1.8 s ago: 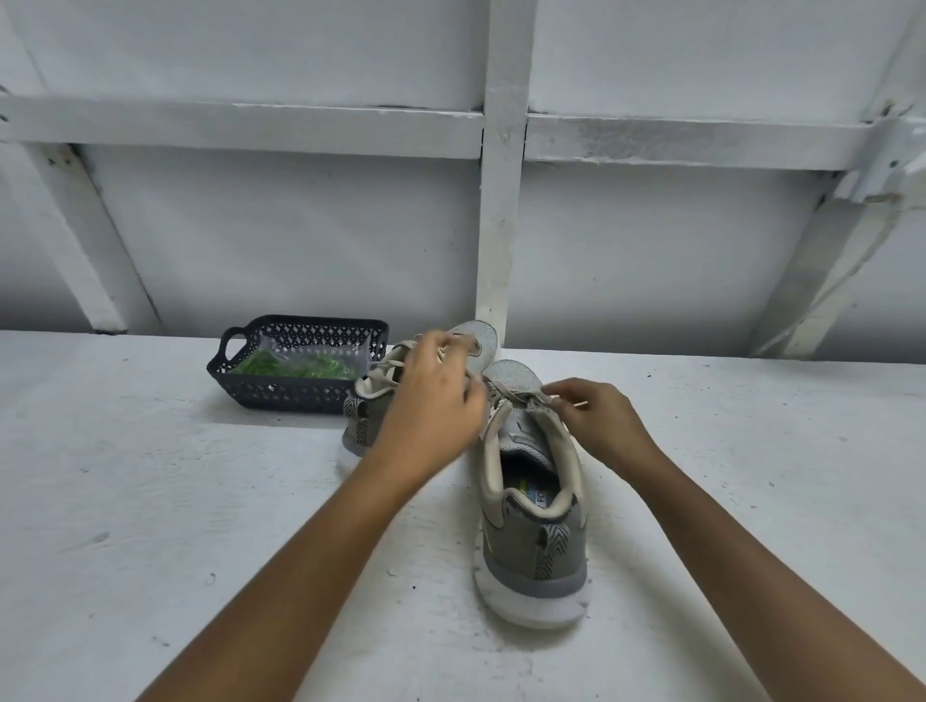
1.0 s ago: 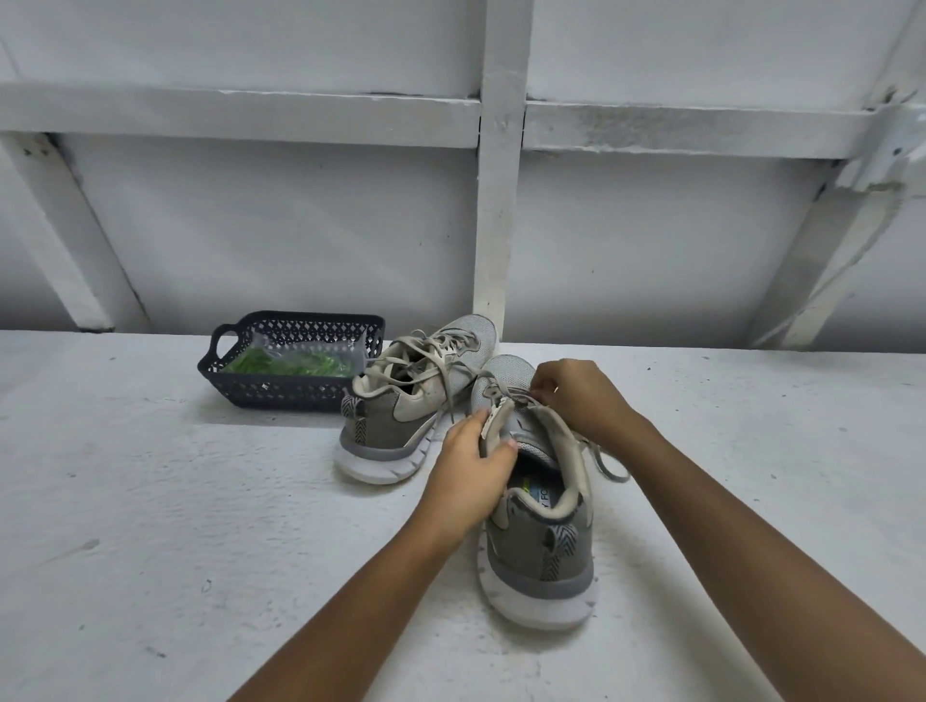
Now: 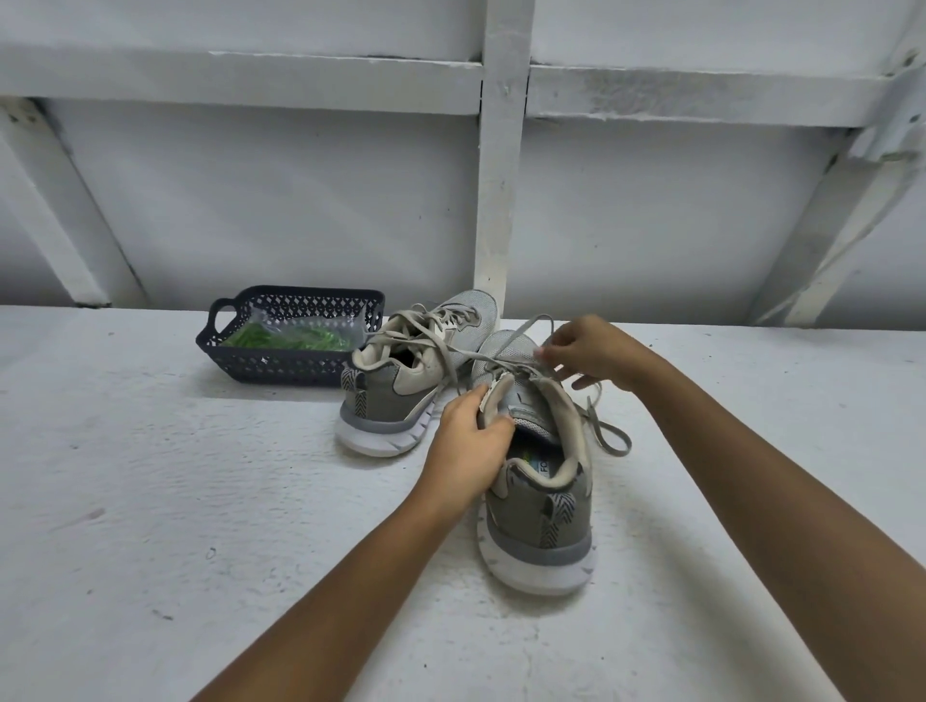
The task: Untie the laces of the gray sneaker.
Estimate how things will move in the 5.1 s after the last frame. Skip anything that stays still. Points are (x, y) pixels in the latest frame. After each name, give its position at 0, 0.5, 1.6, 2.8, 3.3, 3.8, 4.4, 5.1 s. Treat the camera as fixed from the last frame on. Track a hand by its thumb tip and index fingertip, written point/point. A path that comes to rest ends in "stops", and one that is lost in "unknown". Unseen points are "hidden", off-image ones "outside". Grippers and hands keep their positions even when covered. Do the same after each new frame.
gray shoelace: (557, 371) (550, 361) (567, 370) (572, 373) (598, 374) (597, 365) (554, 356) (552, 366)
left hand: (505, 411)/(496, 374) (503, 414)/(495, 377) (504, 412)/(502, 372) (502, 412)/(511, 373) (502, 412)/(515, 372) (493, 341)/(489, 323) (474, 279)/(465, 282) (490, 346)/(489, 344)
right hand: (534, 348)/(543, 364) (566, 320)/(551, 329) (591, 295)/(574, 312) (561, 317)/(561, 337) (604, 287)/(598, 303) (535, 381)/(544, 386) (542, 387)/(550, 392) (542, 389)/(552, 395)

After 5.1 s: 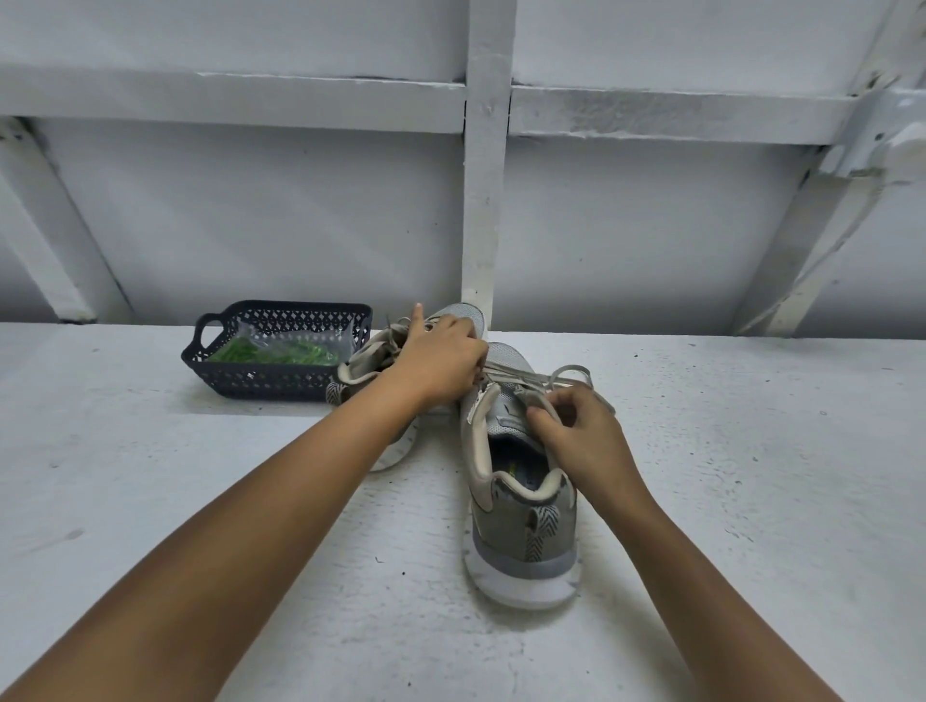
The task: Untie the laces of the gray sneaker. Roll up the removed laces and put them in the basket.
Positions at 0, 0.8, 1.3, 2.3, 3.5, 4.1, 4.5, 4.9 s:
gray shoelace: (538, 378) (538, 378) (533, 377) (522, 375) (529, 373) (501, 356) (497, 346) (519, 367)
left hand: (477, 359)/(477, 357) (478, 353)/(473, 365) (468, 356)/(466, 357) (456, 308)/(461, 329) (463, 349)/(469, 345) (478, 292)/(495, 295) (495, 311)/(495, 296) (521, 315)/(526, 353)
right hand: (527, 400)/(537, 406) (530, 403)/(538, 407) (528, 403)/(536, 406) (528, 404)/(537, 406) (530, 406)/(537, 407) (525, 380)/(537, 385) (495, 326)/(486, 336) (503, 298)/(488, 316)

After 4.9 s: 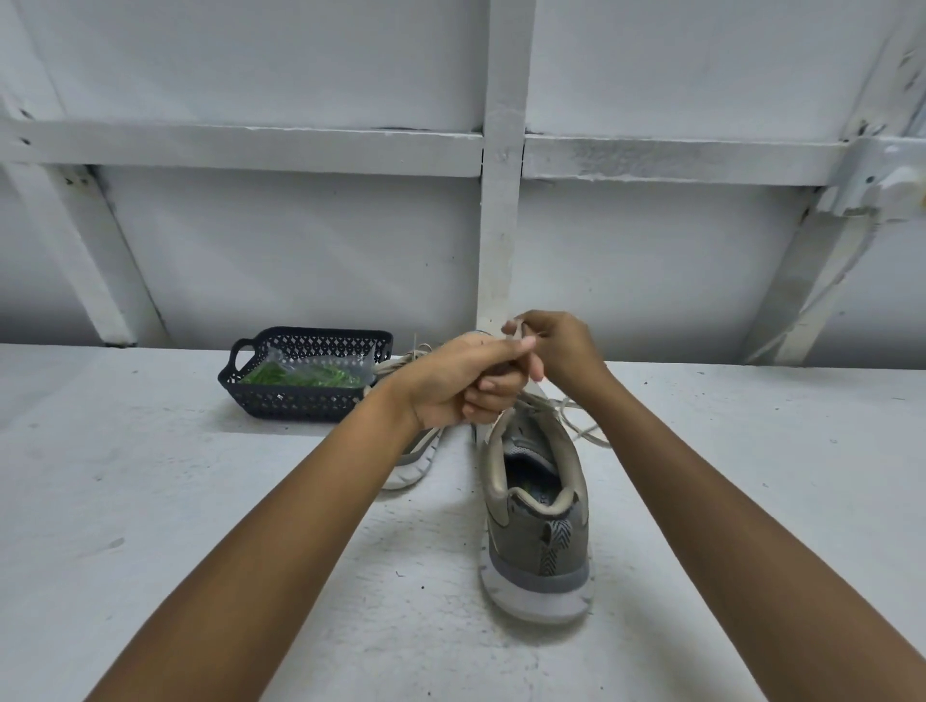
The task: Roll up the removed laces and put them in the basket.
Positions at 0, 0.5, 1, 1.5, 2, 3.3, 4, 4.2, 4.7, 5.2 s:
gray shoelace: (532, 391) (470, 357) (550, 357) (449, 334) (531, 328) (468, 316) (488, 343) (477, 331) (458, 330) (476, 330)
left hand: (535, 342)/(539, 377) (460, 252)/(495, 257) (501, 275)/(523, 328) (446, 255)/(483, 263) (487, 276)/(511, 341) (456, 238)/(527, 287) (476, 267)/(532, 347) (458, 248)/(531, 314) (443, 260)/(507, 316) (450, 243)/(531, 314)
right hand: (517, 327)/(503, 343) (466, 395)/(481, 419) (498, 250)/(504, 279) (466, 380)/(465, 404) (487, 272)/(494, 290) (488, 355)/(482, 377) (485, 277)/(494, 298) (505, 354)/(495, 364) (469, 307)/(472, 323) (498, 335)/(488, 340)

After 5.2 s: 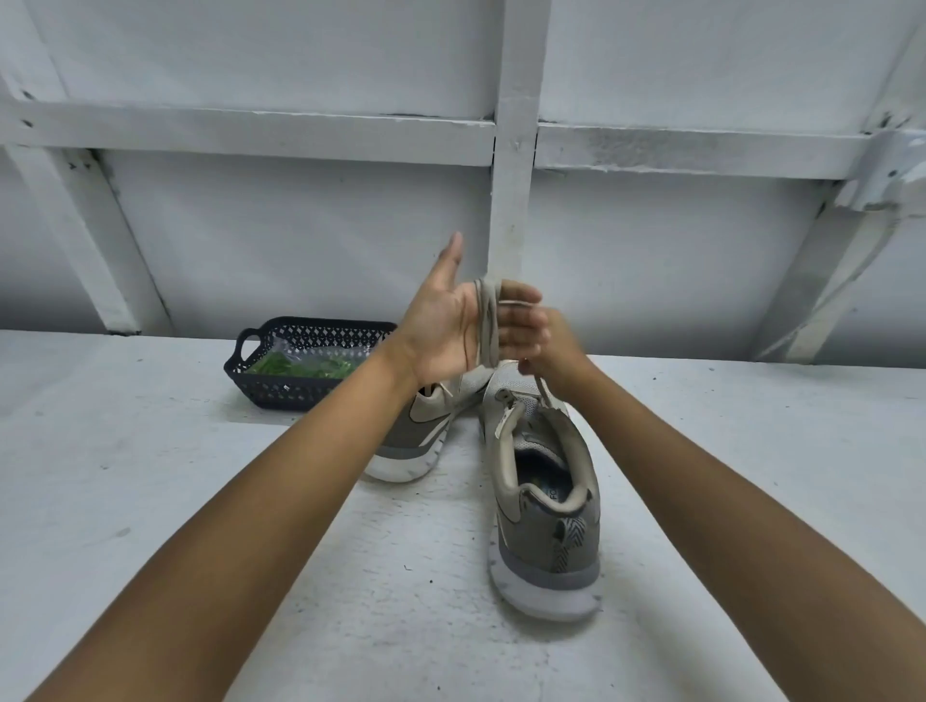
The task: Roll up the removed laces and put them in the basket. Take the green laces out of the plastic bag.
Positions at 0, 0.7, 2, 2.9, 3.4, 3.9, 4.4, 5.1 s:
gray shoelace: (488, 323) (478, 363) (480, 386) (299, 445) (298, 459) stops
clear plastic bag with green laces: (305, 362) (305, 362) (305, 362) (305, 362) (305, 362) (305, 362) (341, 360) (334, 304)
left hand: (463, 234)/(546, 307) (485, 279)/(525, 366) (479, 335)/(484, 368) (301, 379)/(304, 409) (304, 413)/(294, 427) (338, 331)/(341, 338) (349, 352)/(354, 363) (372, 251)/(371, 266)
right hand: (508, 329)/(499, 334) (490, 319)/(489, 316) (486, 351)/(476, 345) (311, 400)/(313, 408) (319, 447)/(317, 438) (367, 286)/(377, 293) (386, 361)/(387, 348) (381, 249)/(372, 257)

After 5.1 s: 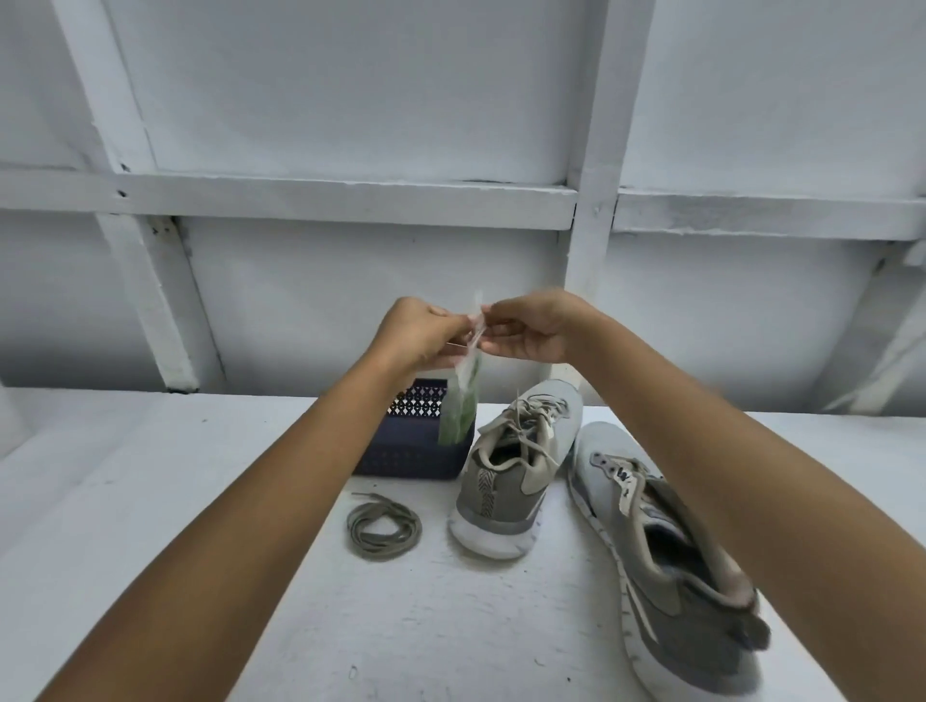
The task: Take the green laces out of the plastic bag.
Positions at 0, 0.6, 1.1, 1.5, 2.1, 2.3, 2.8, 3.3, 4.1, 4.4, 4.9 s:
clear plastic bag with green laces: (462, 379) (525, 409) (527, 412) (523, 415) (510, 396) (517, 399) (512, 403) (528, 408) (495, 392) (475, 381) (486, 381)
green shoelace: hidden hidden hidden hidden hidden hidden (537, 414) (561, 425) (634, 389) (633, 434) (649, 462)
left hand: (476, 319)/(471, 332) (546, 362)/(544, 363) (534, 368)/(536, 369) (531, 366)/(534, 367) (474, 346)/(477, 351) (511, 347)/(515, 354) (438, 383)/(436, 401) (468, 361)/(476, 359) (422, 368)/(428, 359) (407, 360)/(413, 351) (419, 356)/(423, 348)
right hand: (481, 315)/(476, 324) (548, 363)/(549, 368) (548, 365)/(552, 373) (533, 362)/(531, 378) (584, 370)/(581, 376) (577, 370)/(556, 356) (587, 413)/(544, 379) (554, 396)/(561, 417) (627, 379)/(621, 380) (634, 422)/(630, 431) (567, 419)/(558, 391)

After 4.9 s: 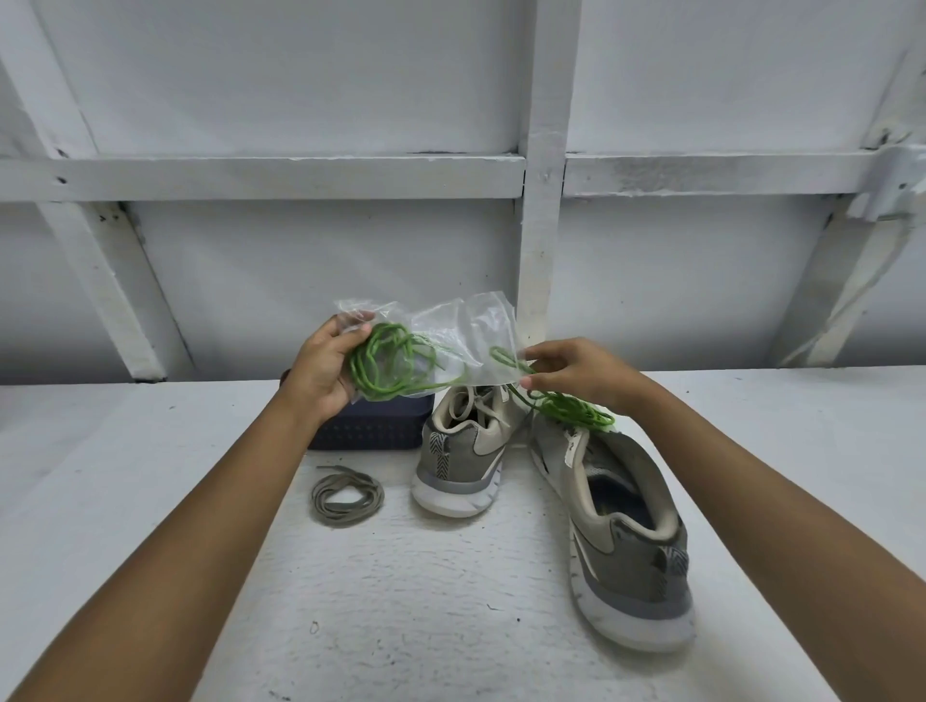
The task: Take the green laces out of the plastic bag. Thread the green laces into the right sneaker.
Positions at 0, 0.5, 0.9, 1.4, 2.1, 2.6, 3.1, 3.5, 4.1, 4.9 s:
clear plastic bag with green laces: (430, 346) (412, 337) (362, 334) (358, 379) (397, 378) stops
green shoelace: (570, 408) (543, 398) (543, 398) (543, 398) (543, 398) (592, 406) (596, 403) (589, 413) (600, 403) (606, 367)
left hand: (372, 329)/(374, 320) (351, 326)/(351, 315) (320, 326)/(314, 319) (343, 383)/(343, 376) (501, 350)/(509, 343) (516, 381)/(519, 387) (493, 366)/(489, 370) (456, 390)/(460, 401) (481, 350)/(484, 359) (496, 306)/(495, 298)
right hand: (518, 382)/(512, 356) (531, 321)/(531, 341) (454, 326)/(457, 297) (424, 383)/(416, 387) (526, 356)/(528, 355) (562, 399)/(558, 402) (591, 388)/(587, 390) (555, 389)/(558, 395) (573, 354)/(566, 352) (588, 349)/(585, 350)

